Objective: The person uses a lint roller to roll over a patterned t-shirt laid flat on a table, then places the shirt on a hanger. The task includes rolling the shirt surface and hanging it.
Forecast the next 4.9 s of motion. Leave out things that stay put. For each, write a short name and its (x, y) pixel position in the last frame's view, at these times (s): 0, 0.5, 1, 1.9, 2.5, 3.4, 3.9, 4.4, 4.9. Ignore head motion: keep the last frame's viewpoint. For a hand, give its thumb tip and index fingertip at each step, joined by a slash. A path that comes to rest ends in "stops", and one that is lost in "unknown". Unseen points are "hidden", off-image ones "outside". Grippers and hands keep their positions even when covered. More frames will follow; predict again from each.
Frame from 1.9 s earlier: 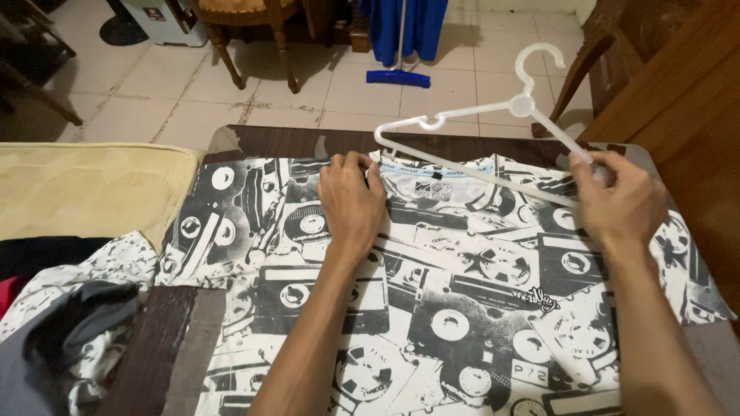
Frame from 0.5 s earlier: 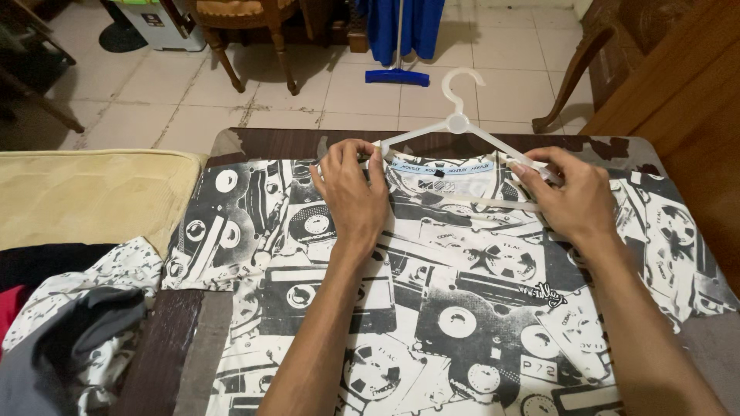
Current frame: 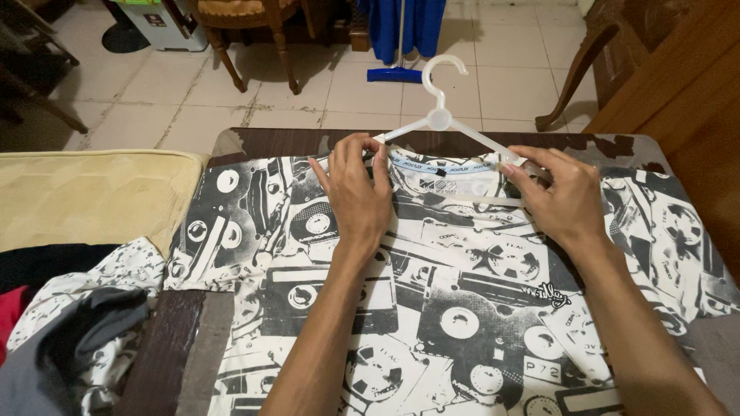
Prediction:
white plastic hanger: (439, 121) (407, 124) (391, 133) (389, 136) (384, 135) (382, 136) (381, 139) (393, 139) (401, 137)
left hand: (383, 150)/(378, 150) (386, 150)/(385, 152) (371, 148)/(363, 127) (372, 142)/(364, 139) (365, 143)/(358, 141) (362, 144)/(356, 141) (360, 146)/(358, 143) (376, 144)/(368, 138) (367, 141)/(362, 140)
right hand: (505, 171)/(514, 150) (492, 181)/(494, 160) (476, 193)/(476, 169) (505, 183)/(529, 180) (550, 217)/(550, 215) (559, 256)/(557, 251) (561, 239)/(567, 241) (530, 189)/(530, 193) (491, 195)/(492, 193)

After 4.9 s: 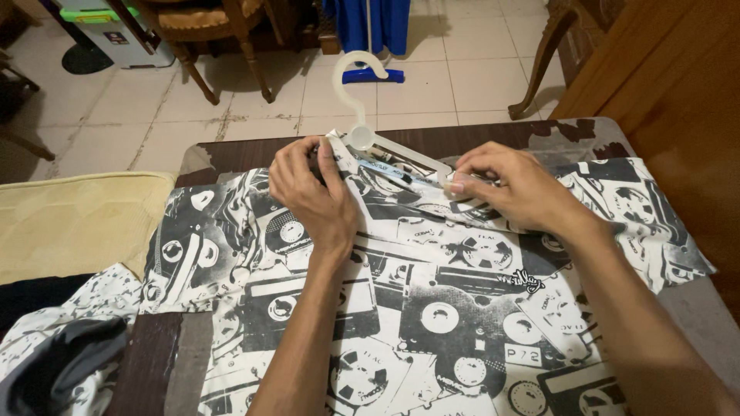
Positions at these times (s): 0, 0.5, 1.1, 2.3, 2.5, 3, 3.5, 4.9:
white plastic hanger: (361, 139) (389, 127) (389, 118) (424, 115) (425, 115) (432, 108) (423, 106) (416, 108)
left hand: (325, 145)/(322, 145) (308, 148)/(316, 149) (335, 145)/(333, 145) (321, 145)/(328, 152) (316, 145)/(331, 159) (331, 151)/(333, 156) (328, 148)/(332, 162) (328, 160)/(338, 158)
right hand: (454, 190)/(456, 189) (478, 171)/(479, 163) (479, 159)/(481, 129) (492, 145)/(498, 128) (491, 143)/(498, 129) (493, 141)/(504, 131) (510, 132)/(515, 129) (505, 142)/(503, 135)

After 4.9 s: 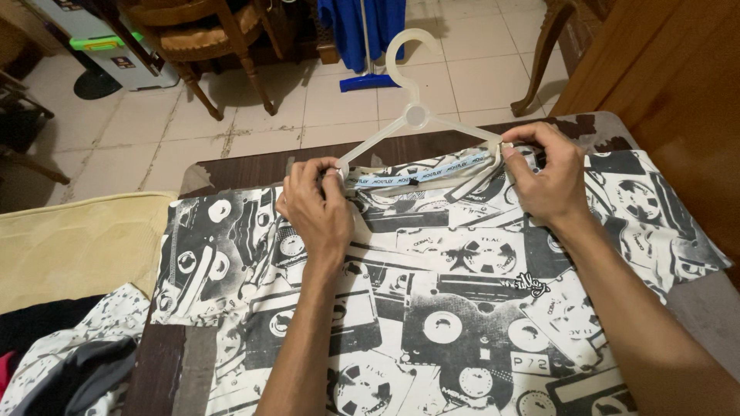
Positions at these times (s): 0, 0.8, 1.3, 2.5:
white plastic hanger: (416, 117) (418, 118) (419, 116) (443, 143)
black and white cassette-print t-shirt: (425, 300) (429, 299) (430, 300) (432, 340)
left hand: (329, 173)/(339, 170) (320, 173)/(336, 171) (331, 171)/(337, 167) (357, 189)/(348, 180)
right hand: (509, 147)/(507, 141) (514, 147)/(511, 141) (512, 147)/(510, 137) (558, 182)/(553, 165)

